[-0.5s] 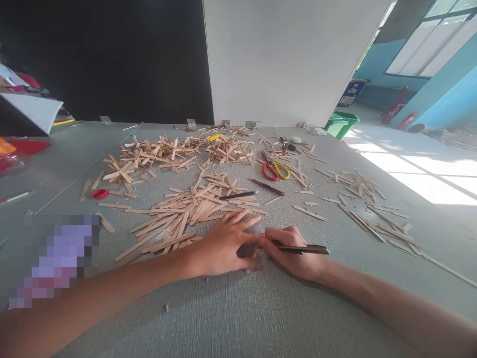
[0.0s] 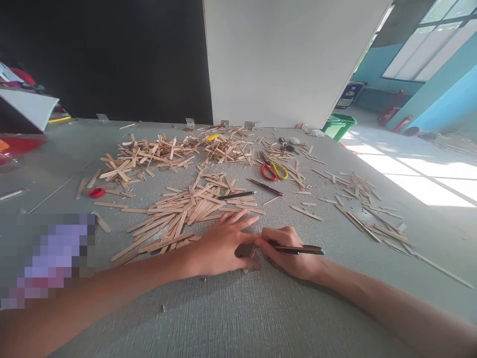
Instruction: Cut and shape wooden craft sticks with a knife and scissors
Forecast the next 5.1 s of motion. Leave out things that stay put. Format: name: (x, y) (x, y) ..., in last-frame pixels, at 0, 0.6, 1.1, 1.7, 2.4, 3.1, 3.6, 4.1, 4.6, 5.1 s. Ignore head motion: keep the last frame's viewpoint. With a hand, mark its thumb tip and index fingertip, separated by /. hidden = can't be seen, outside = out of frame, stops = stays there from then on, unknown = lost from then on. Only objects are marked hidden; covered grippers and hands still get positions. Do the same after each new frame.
slim metal craft knife: (294, 249) (295, 252) (293, 242) (294, 248) (281, 243) (275, 234) (276, 235) (278, 236) (276, 238) (276, 240)
wooden craft stick: (253, 253) (253, 253) (254, 252) (254, 249) (246, 235) (239, 217) (244, 215) (247, 215) (248, 221) (249, 221)
left hand: (258, 269)/(265, 249) (261, 269)/(265, 248) (260, 268)/(264, 248) (259, 269)/(266, 244) (241, 234)/(241, 239) (245, 221)/(253, 215) (245, 222)/(254, 211) (247, 225)/(256, 212) (250, 228)/(255, 221) (251, 228)/(255, 221)
right hand: (256, 242)/(271, 253) (257, 244)/(268, 256) (256, 238)/(271, 253) (259, 253)/(264, 257) (269, 233)/(256, 230) (270, 230)/(259, 216) (272, 231)/(258, 217) (281, 235)/(262, 221) (281, 232)/(263, 227) (281, 236)/(262, 225)

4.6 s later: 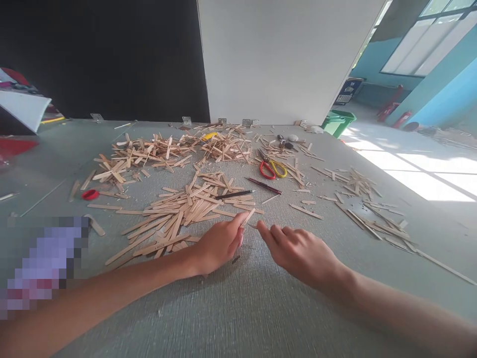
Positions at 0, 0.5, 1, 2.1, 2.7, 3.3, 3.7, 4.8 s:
slim metal craft knife: (274, 239) (275, 240) (277, 227) (290, 214) (297, 219) (291, 233) (288, 240) (287, 240)
wooden craft stick: (245, 221) (247, 221) (246, 223) (243, 229) (248, 252) (250, 246) stops
left hand: (247, 228)/(252, 221) (248, 228)/(252, 221) (248, 231)/(255, 224) (250, 231)/(247, 232) (248, 252)/(262, 242) (252, 267)/(264, 235) (249, 265)/(264, 239) (254, 266)/(265, 242)
right hand: (279, 233)/(261, 227) (279, 236)/(260, 225) (270, 228)/(257, 231) (284, 201)/(270, 202) (273, 217)/(273, 233) (256, 230)/(267, 246) (255, 239)/(266, 252) (256, 232)/(268, 250)

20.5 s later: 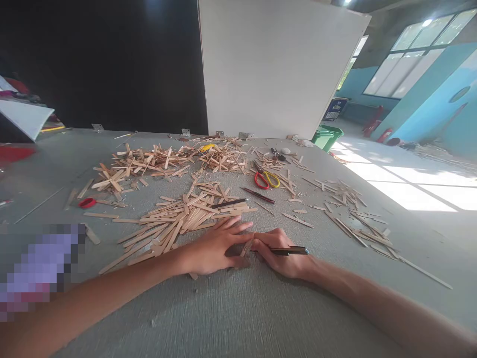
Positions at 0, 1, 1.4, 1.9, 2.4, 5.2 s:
slim metal craft knife: (281, 251) (280, 245) (278, 247) (279, 247) (279, 245) (369, 284)
wooden craft stick: (245, 250) (244, 252) (243, 254) (243, 254) (243, 254) (243, 235)
left hand: (250, 268)/(261, 238) (249, 269)/(259, 242) (248, 267)/(260, 240) (248, 267)/(257, 246) (249, 268)/(258, 245) (240, 241)/(245, 238)
right hand: (253, 241)/(261, 258) (252, 237)/(260, 255) (250, 241)/(258, 255) (251, 238)/(258, 253) (251, 238)/(259, 254) (291, 239)/(291, 248)

